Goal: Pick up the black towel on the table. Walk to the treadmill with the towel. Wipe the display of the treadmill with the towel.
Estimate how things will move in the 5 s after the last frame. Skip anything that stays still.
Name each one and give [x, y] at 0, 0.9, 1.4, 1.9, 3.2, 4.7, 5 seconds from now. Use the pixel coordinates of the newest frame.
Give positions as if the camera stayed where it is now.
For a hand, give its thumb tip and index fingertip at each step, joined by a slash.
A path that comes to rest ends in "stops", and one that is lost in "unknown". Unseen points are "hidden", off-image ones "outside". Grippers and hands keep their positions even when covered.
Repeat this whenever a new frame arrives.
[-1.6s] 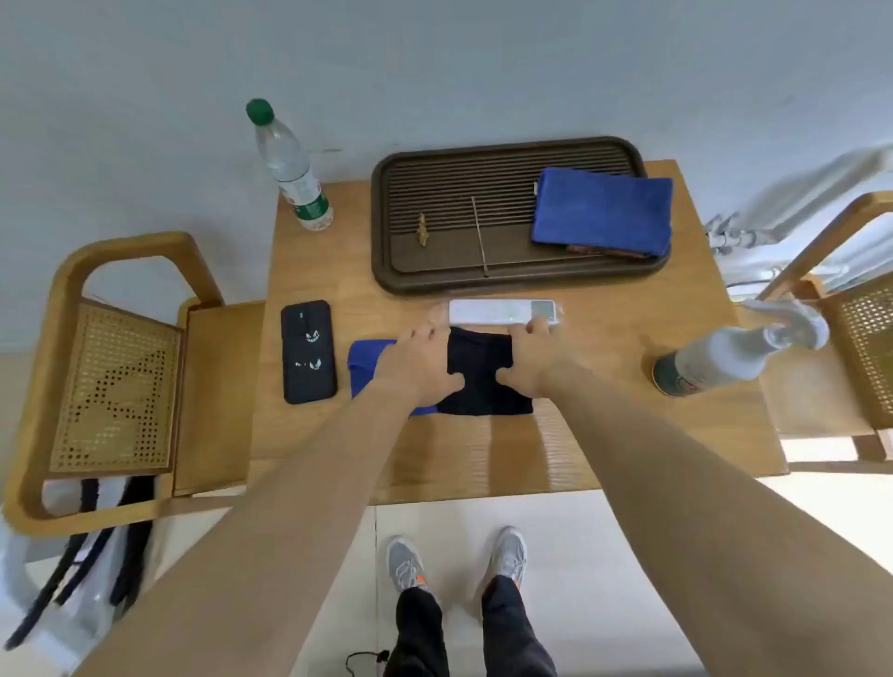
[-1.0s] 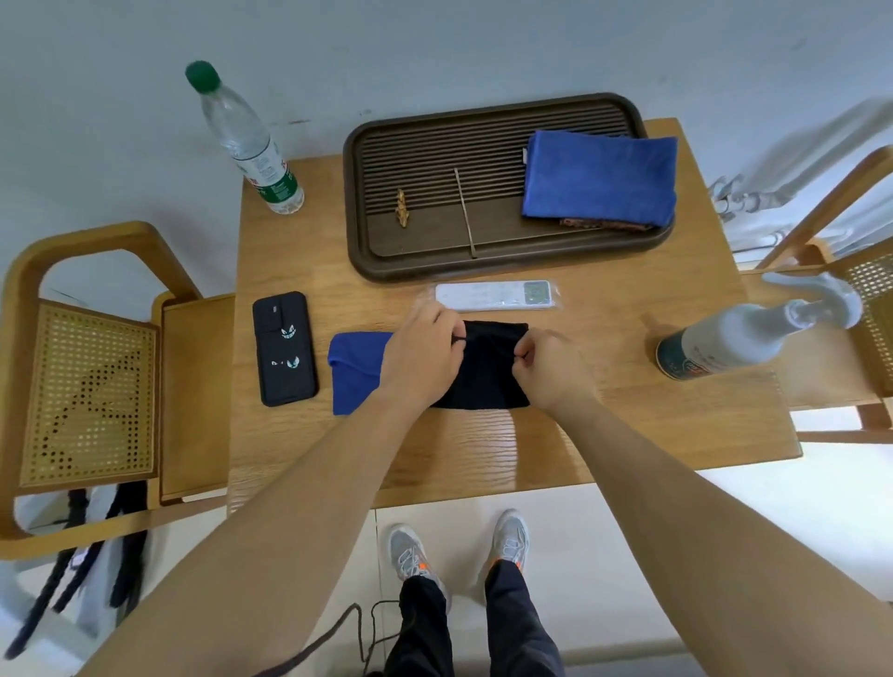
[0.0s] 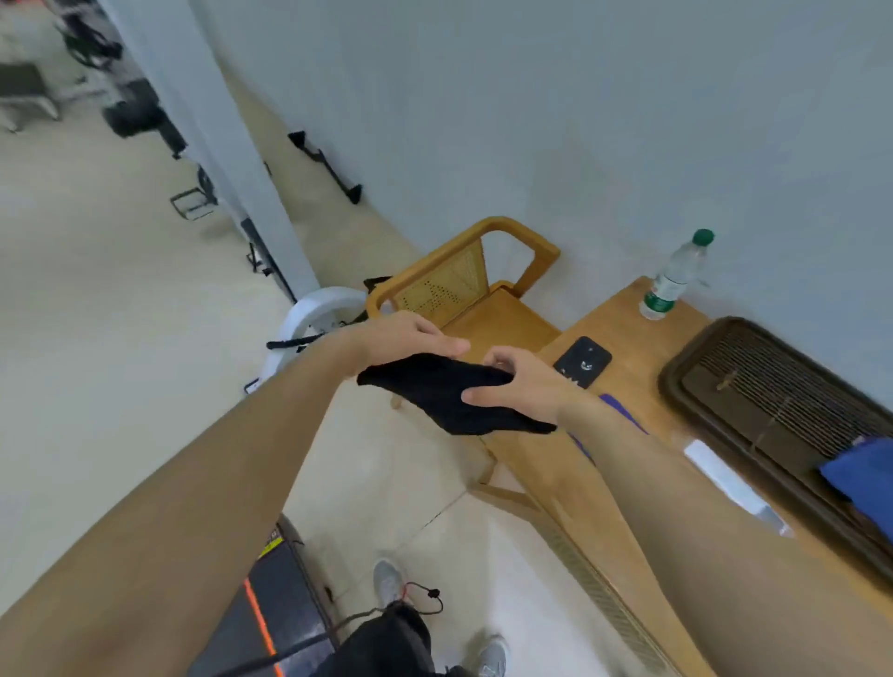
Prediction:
black towel: [446, 391] [24, 348] outside outside hidden hidden hidden
left hand: [476, 346]/[460, 363] outside outside outside unknown
right hand: [461, 398]/[493, 388] [33, 316]/[72, 313] outside outside unknown

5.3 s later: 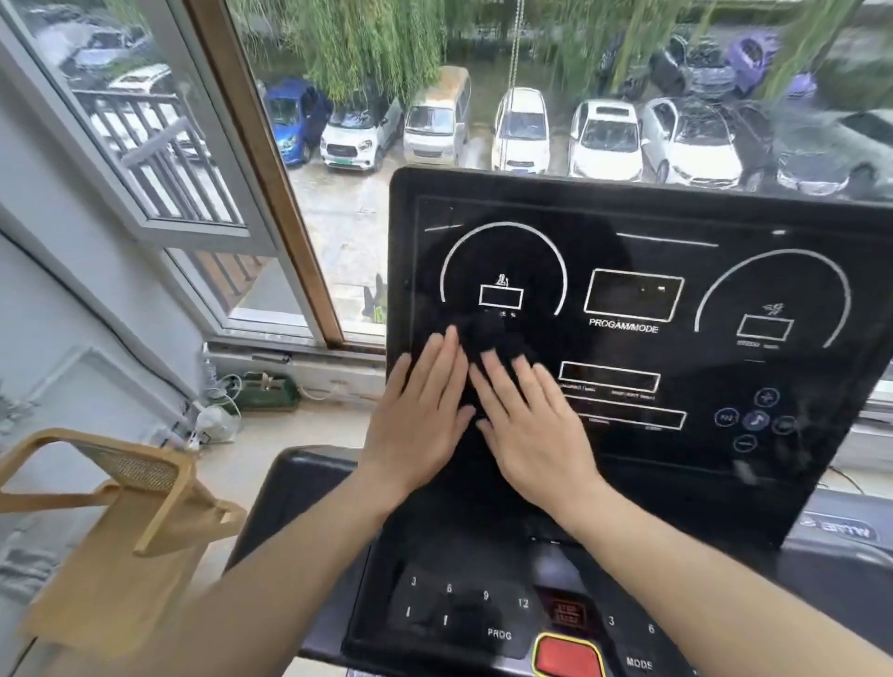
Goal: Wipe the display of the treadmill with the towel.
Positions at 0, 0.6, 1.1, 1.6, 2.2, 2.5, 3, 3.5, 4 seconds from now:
black towel: [477, 349] [459, 380] [608, 333] [669, 287] [782, 292] [721, 413] [765, 452] [800, 420] [566, 508]
left hand: [464, 398]/[452, 339] [451, 434]/[428, 378] [594, 359]/[581, 290] [648, 316]/[638, 241] [754, 318]/[763, 238] [679, 455]/[706, 394] [726, 483]/[758, 427] [748, 465]/[791, 414] [537, 482]/[546, 475]
right hand: [485, 414]/[483, 358] [473, 447]/[468, 391] [610, 366]/[644, 305] [661, 329]/[713, 266] [764, 330]/[829, 268] [699, 462]/[734, 411] [737, 488]/[783, 448] [760, 471]/[817, 433] [594, 495]/[604, 482]

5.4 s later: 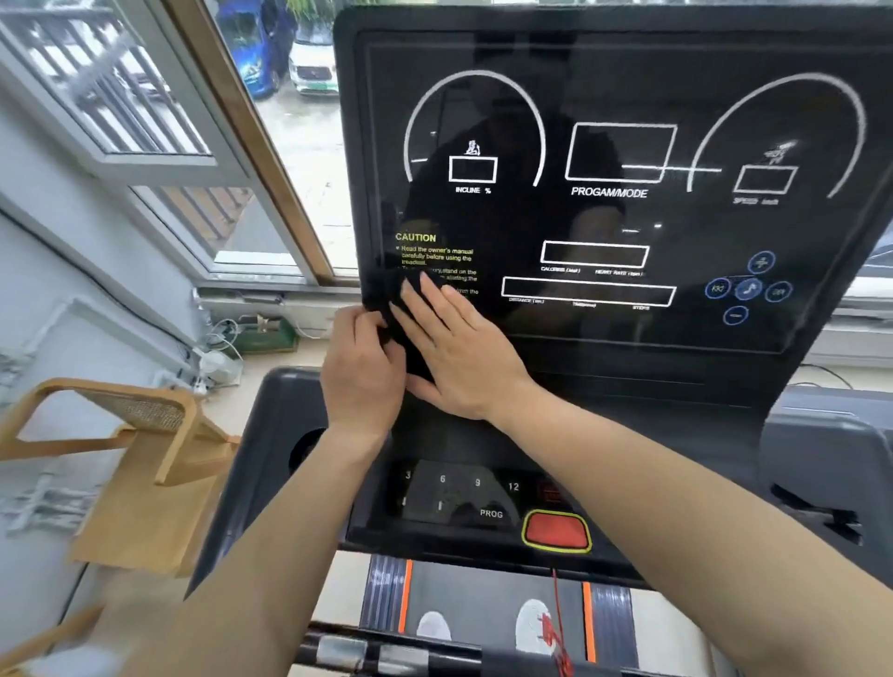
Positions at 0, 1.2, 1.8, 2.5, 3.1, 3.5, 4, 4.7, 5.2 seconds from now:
black towel: [400, 328] [411, 279] [733, 281] [466, 444] [433, 464] [444, 439] [468, 445] [493, 448] [668, 499]
left hand: [383, 342]/[380, 328] [390, 316]/[390, 302] [668, 313]/[687, 301] [425, 289]/[428, 320] [395, 471]/[389, 461] [426, 479]/[427, 430] [456, 484]/[455, 433] [495, 497]/[480, 440] [647, 558]/[655, 494]
right hand: [403, 370]/[402, 298] [409, 344]/[421, 272] [692, 331]/[763, 284] [504, 371]/[510, 357] [458, 507]/[465, 480] [444, 491]/[457, 436] [452, 504]/[481, 449] [487, 514]/[496, 445] [657, 552]/[673, 493]

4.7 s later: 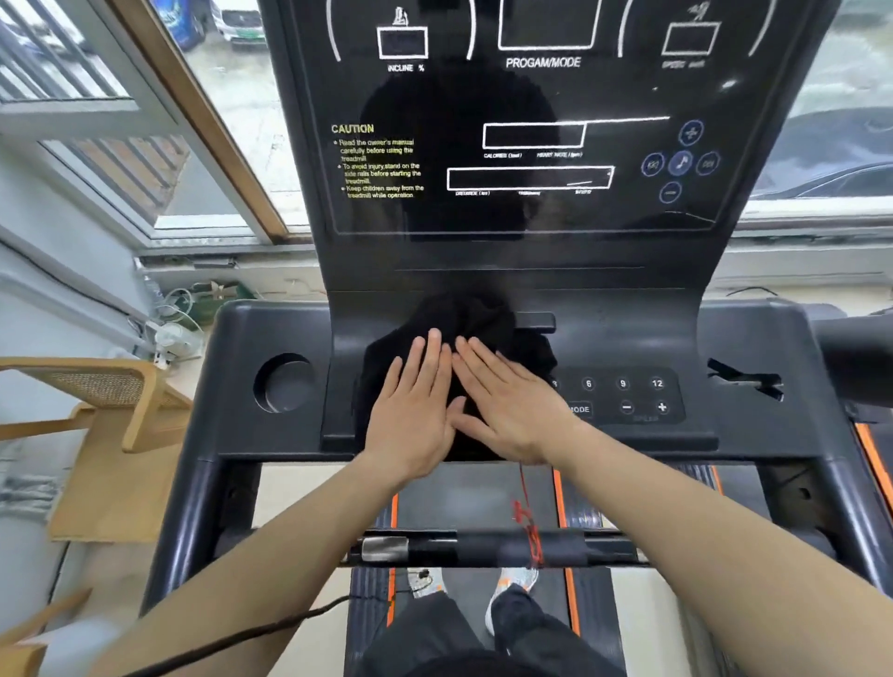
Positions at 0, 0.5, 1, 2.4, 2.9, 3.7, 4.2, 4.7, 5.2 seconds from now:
black towel: [453, 349] [617, 378] [591, 338] [544, 382] [609, 253] [468, 286] [590, 295] [400, 307] [671, 323]
left hand: [459, 393]/[441, 346] [600, 431]/[606, 377] [588, 365]/[579, 308] [531, 400]/[530, 391] [570, 239]/[584, 230] [450, 255]/[448, 243] [565, 274]/[571, 269] [373, 287]/[378, 267] [644, 295]/[661, 282]
right hand: [452, 407]/[456, 347] [607, 421]/[622, 374] [589, 358]/[592, 308] [548, 424]/[539, 388] [641, 235]/[655, 209] [485, 312]/[479, 257] [617, 290]/[613, 262] [431, 287]/[417, 265] [697, 293]/[703, 270]

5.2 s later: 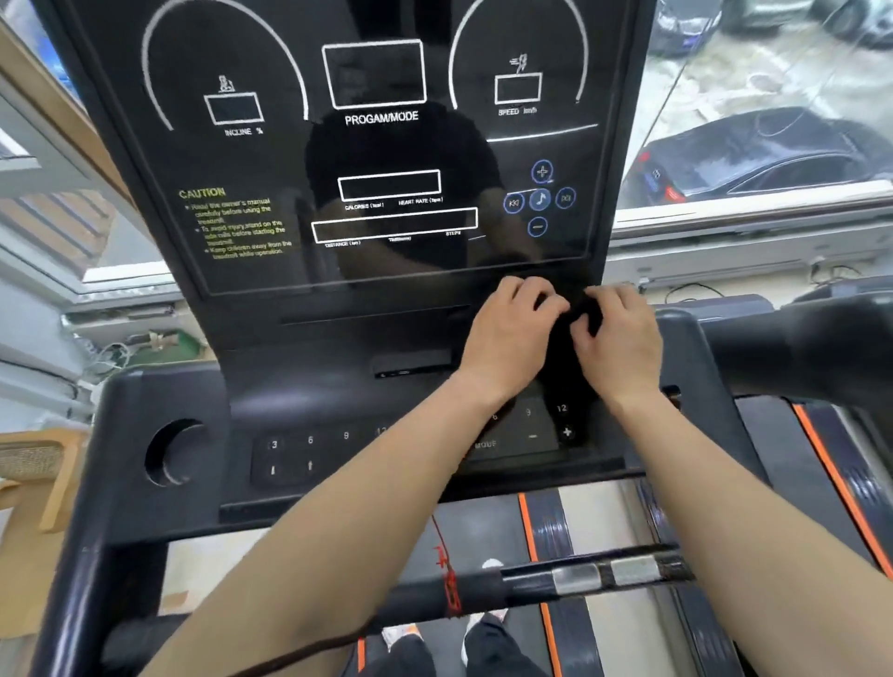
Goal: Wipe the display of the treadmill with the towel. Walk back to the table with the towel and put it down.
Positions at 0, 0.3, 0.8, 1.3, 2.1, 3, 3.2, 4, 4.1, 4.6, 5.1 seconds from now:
black towel: [564, 349] [479, 370] [284, 426] [531, 412] [313, 502] outside outside hidden hidden hidden hidden
left hand: [535, 325]/[549, 310] [457, 351]/[460, 344] [273, 412]/[268, 407] [506, 428]/[512, 400] [282, 523]/[294, 499] outside outside unknown
right hand: [584, 318]/[588, 295] [503, 354]/[503, 331] [307, 418]/[301, 402] [555, 404]/[548, 389] [341, 508]/[324, 486] outside outside unknown

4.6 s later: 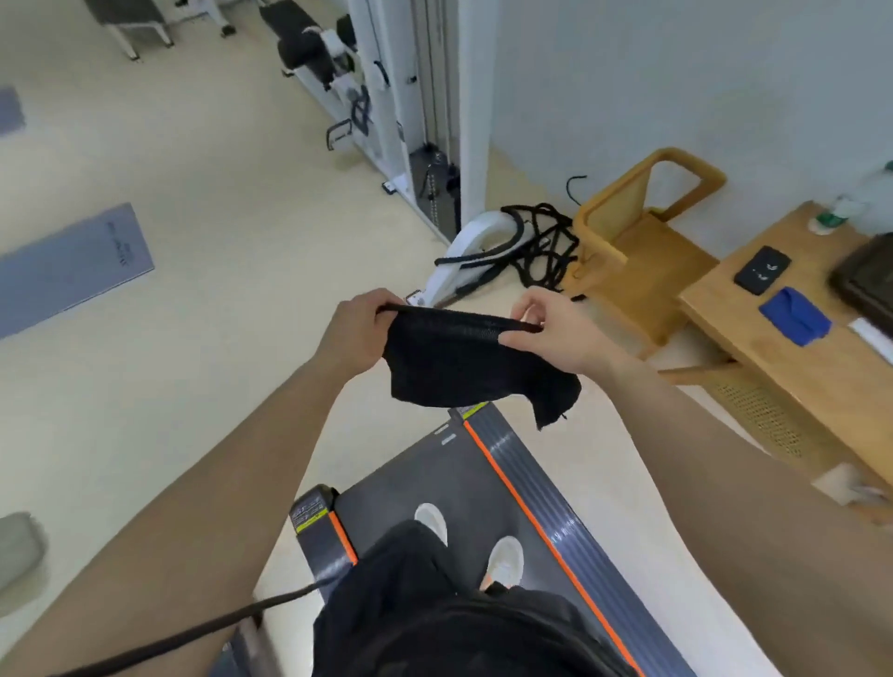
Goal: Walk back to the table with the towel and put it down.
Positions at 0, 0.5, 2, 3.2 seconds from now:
black towel: [467, 360] [346, 269] [568, 191] outside
left hand: [384, 312]/[405, 314] [295, 243]/[302, 250] [565, 176]/[568, 188] outside
right hand: [500, 336]/[516, 327] [394, 242]/[417, 255] [579, 205]/[576, 207] outside

